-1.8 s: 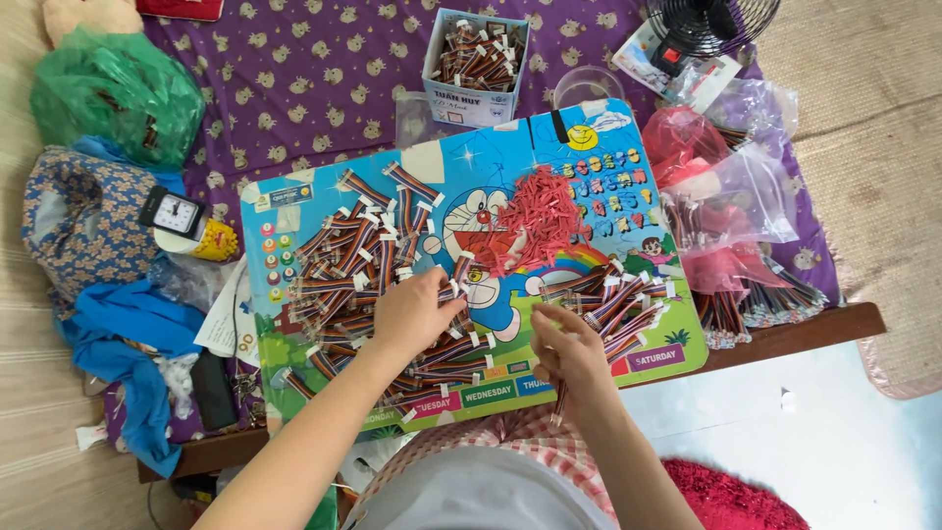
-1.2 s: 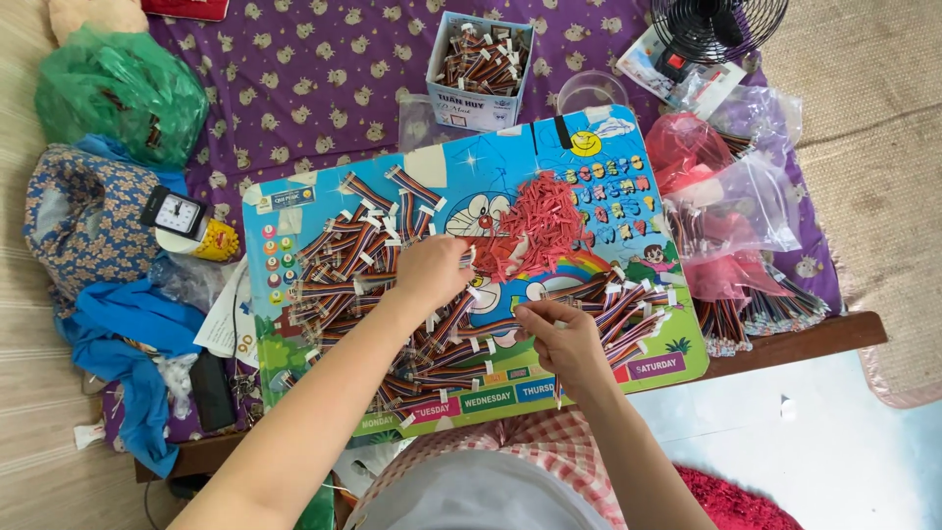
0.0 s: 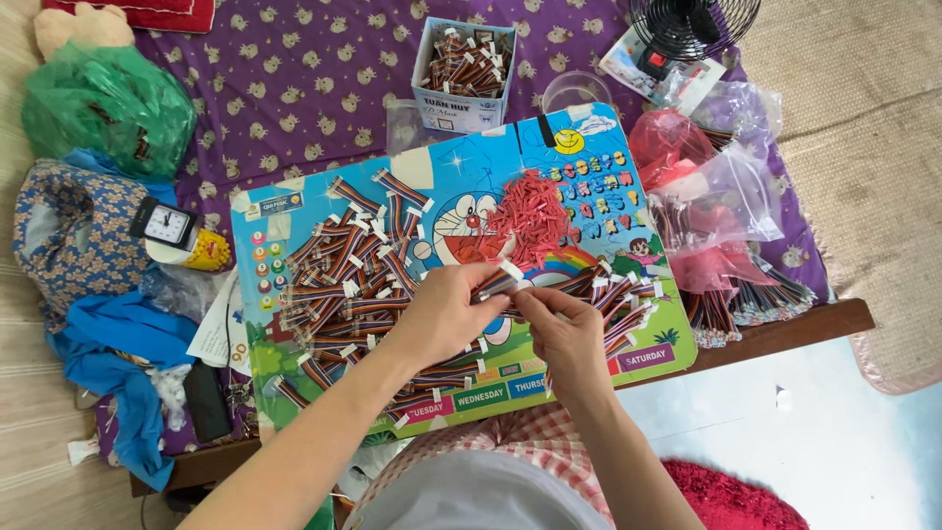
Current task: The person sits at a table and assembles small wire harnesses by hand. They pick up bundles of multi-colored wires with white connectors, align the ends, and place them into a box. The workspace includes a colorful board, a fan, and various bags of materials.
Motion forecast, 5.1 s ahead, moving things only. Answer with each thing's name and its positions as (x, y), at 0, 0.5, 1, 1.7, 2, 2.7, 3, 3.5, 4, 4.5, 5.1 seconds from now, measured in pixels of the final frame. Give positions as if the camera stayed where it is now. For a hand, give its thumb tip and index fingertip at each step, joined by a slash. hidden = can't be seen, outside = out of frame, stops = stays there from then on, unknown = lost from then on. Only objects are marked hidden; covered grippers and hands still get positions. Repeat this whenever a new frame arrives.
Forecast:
bundle of wire harnesses: (552, 368) (548, 381) (563, 388) (562, 396) (583, 378) (560, 369) (555, 360) (548, 356) (551, 364) (560, 376) (571, 371)
multicolored wire harness with white connector: (493, 286) (478, 317) (478, 327) (476, 338) (449, 315) (461, 261) (453, 251) (479, 289) (481, 302) (477, 320) (481, 333)
left hand: (509, 305)/(512, 293) (502, 326)/(509, 301) (511, 354)/(518, 311) (504, 347)/(507, 336) (444, 337)/(430, 312) (468, 273)/(460, 268) (465, 267)/(458, 266) (487, 305)/(499, 284) (501, 319)/(508, 296) (516, 339)/(525, 314) (496, 333)/(524, 305)
right hand: (517, 296)/(513, 293) (515, 318)/(515, 292) (520, 327)/(507, 327) (520, 345)/(511, 346) (581, 318)/(577, 345) (517, 321)/(517, 312) (514, 305)/(512, 299) (506, 314)/(515, 282) (515, 314)/(523, 290) (518, 327)/(505, 323) (523, 336)/(513, 331)

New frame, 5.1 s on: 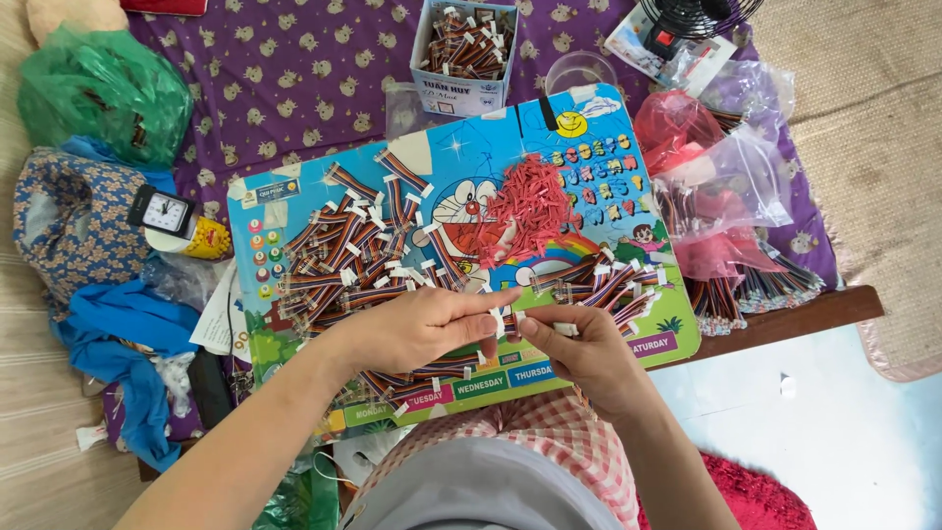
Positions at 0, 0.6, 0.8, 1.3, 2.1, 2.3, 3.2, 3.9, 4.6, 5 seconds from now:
bundle of wire harnesses: (571, 361) (566, 370) (566, 366) (559, 349) (558, 336) (555, 332) (559, 328) (555, 351) stops
multicolored wire harness with white connector: (478, 322) (486, 331) (440, 265) (477, 286) (451, 227) (466, 235) (478, 313) (476, 327) (481, 333) (479, 335)
left hand: (493, 323)/(523, 294) (511, 336)/(536, 311) (479, 280)/(464, 281) (482, 302)/(492, 291) (459, 243)/(462, 225) (466, 250)/(469, 239) (496, 326)/(511, 312) (484, 340)/(499, 318) (506, 365)/(517, 316) (497, 342)/(519, 317)
right hand: (523, 325)/(512, 320) (518, 337)/(507, 333) (555, 315)/(543, 323) (528, 282)/(522, 278) (517, 301)/(518, 306) (518, 295)/(515, 302) (511, 326)/(525, 280) (507, 333)/(506, 337) (516, 325)/(512, 338) (499, 334)/(493, 339)

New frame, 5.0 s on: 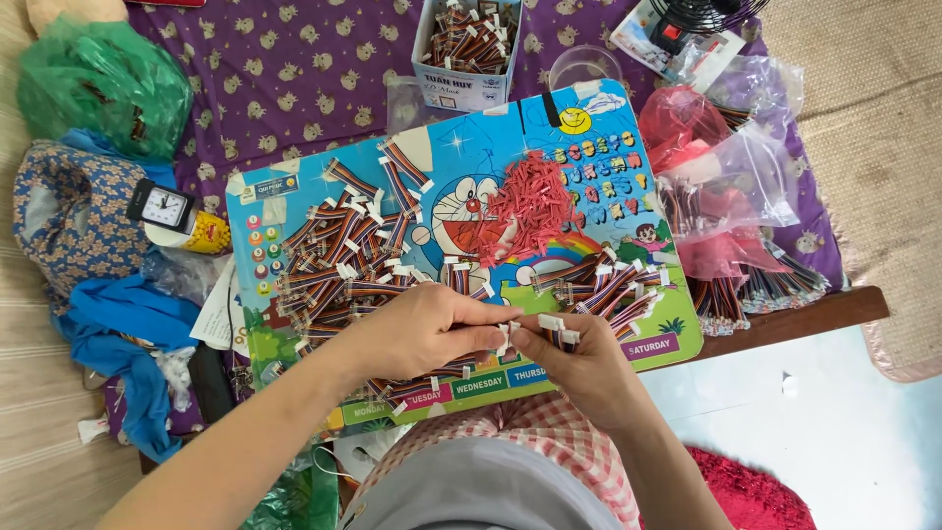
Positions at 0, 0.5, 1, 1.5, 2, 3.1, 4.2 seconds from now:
bundle of wire harnesses: (564, 350) (569, 353) (525, 336) (563, 326) (544, 336) (552, 348) (551, 338)
multicolored wire harness with white connector: (483, 333) (457, 295) (462, 314) (490, 240) (486, 302) (470, 324) (463, 305)
left hand: (502, 341)/(524, 315) (492, 313)/(487, 303) (472, 325)/(479, 312) (483, 259)/(496, 257) (497, 310)/(507, 299) (488, 323)/(513, 312) (479, 319)/(481, 306)
right hand: (503, 332)/(496, 337) (540, 330)/(537, 339) (478, 328)/(486, 323) (531, 303)/(525, 297) (506, 307)/(508, 304) (507, 330)/(506, 331) (512, 299)/(515, 317)

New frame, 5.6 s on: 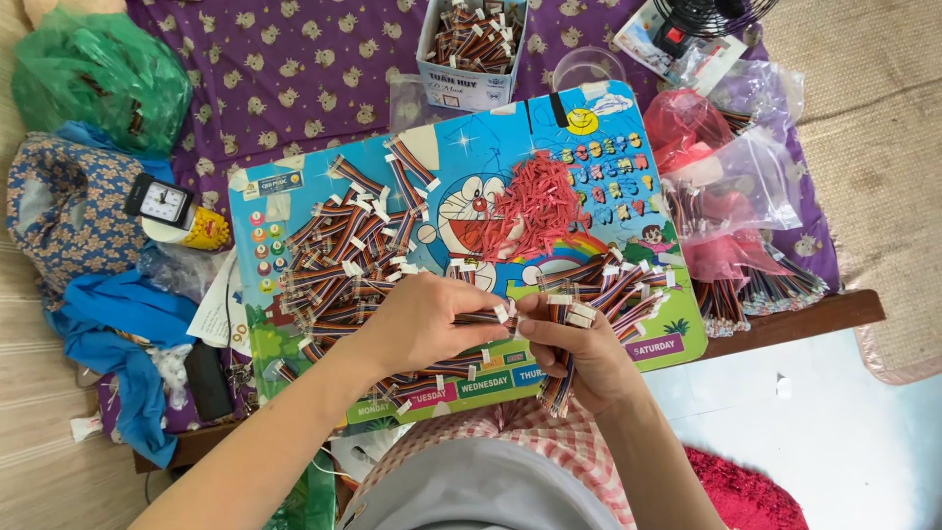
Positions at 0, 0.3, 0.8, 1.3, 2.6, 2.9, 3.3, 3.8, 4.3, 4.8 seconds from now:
bundle of wire harnesses: (564, 353) (569, 364) (572, 368) (561, 357) (576, 323) (580, 332) (587, 345) (594, 349) (578, 344) (606, 348)
multicolored wire harness with white connector: (480, 317) (484, 330) (477, 339) (490, 324) (512, 289) (518, 295) (510, 303) (506, 313) (501, 319) (470, 318)
left hand: (504, 328)/(506, 310) (509, 340)/(513, 325) (522, 366)/(523, 333) (514, 334)/(523, 317) (521, 295)/(530, 288) (533, 298)/(544, 282) (529, 312)/(536, 289) (536, 329)/(547, 297) (515, 333)/(524, 314) (472, 341)/(460, 325)
right hand: (521, 328)/(521, 313) (521, 335)/(520, 338) (523, 338)/(522, 345) (524, 324)/(521, 334) (532, 289)/(534, 296) (545, 298)/(546, 292) (543, 312)/(543, 298) (546, 313)/(547, 312) (519, 328)/(521, 327) (606, 295)/(586, 309)

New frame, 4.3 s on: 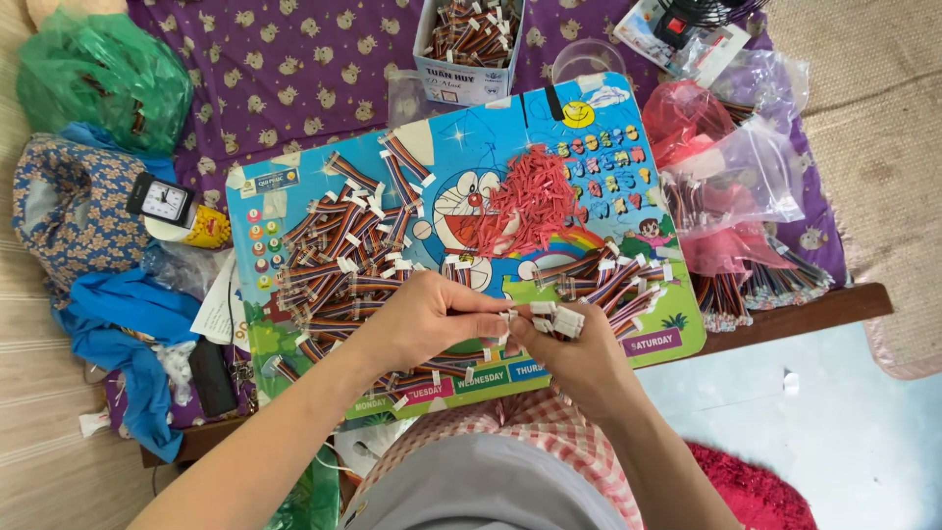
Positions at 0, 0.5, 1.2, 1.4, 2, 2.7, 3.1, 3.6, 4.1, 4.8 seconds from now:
bundle of wire harnesses: (561, 342) (593, 345) (561, 329) (564, 326) (555, 342) (560, 349) (564, 348) (563, 364) (579, 365) (585, 354)
multicolored wire harness with white connector: (483, 317) (460, 316) (464, 238) (463, 233) (488, 291) (477, 309) (475, 310) (475, 331) (476, 341) (463, 313)
multicolored wire harness with white connector: hidden (459, 295) (459, 295) (502, 297) (486, 356) (471, 366) (485, 324) (491, 339) (499, 344) (526, 329)
left hand: (496, 331)/(507, 311) (462, 338)/(450, 322) (468, 249)/(464, 245) (471, 250)/(461, 246) (491, 293)/(505, 286) (507, 327)/(509, 307) (495, 328)/(497, 307) (504, 341)/(519, 314) (505, 348)/(514, 316) (491, 345)/(493, 312)
right hand: (501, 325)/(504, 324) (592, 291)/(573, 306) (515, 316)/(526, 303) (521, 299)/(529, 297) (512, 309)/(511, 303) (512, 327)/(512, 327) (518, 325)/(515, 300) (520, 332)/(518, 327) (525, 340)/(530, 336) (555, 315)/(548, 321)

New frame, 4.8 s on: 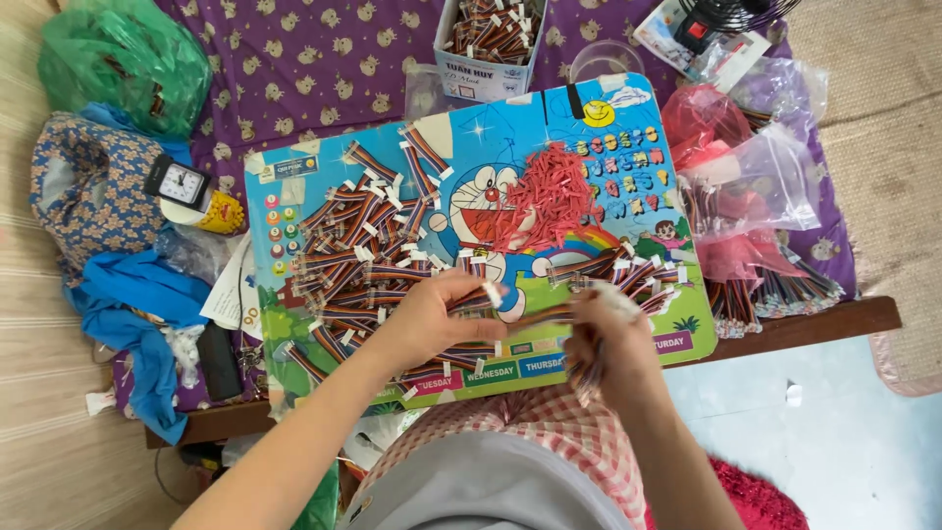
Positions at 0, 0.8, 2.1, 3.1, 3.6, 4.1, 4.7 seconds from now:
bundle of wire harnesses: (593, 347) (564, 340) (573, 354) (584, 354) (573, 348) (603, 343) (573, 361)
multicolored wire harness with white connector: (471, 303) (468, 241) (492, 309) (491, 318) (494, 315) (460, 360) (496, 327)
multicolored wire harness with white connector: hidden (485, 318) (507, 319) (511, 327) (515, 314) hidden hidden
multicolored wire harness with white connector: (453, 361) (453, 361) (453, 361) (453, 361) (453, 361) (448, 359) (502, 319)
left hand: (498, 336)/(501, 304) (477, 256)/(462, 254) (511, 321)/(521, 300) (523, 365)/(535, 310) (516, 322)/(531, 301) (462, 374)/(464, 355) (505, 319)/(499, 317)
right hand: (565, 308)/(557, 314) (519, 316)/(525, 315) (528, 315)/(528, 313) (529, 324)/(535, 323) (517, 319)/(521, 331) (615, 286)/(604, 301) (530, 322)/(536, 324)

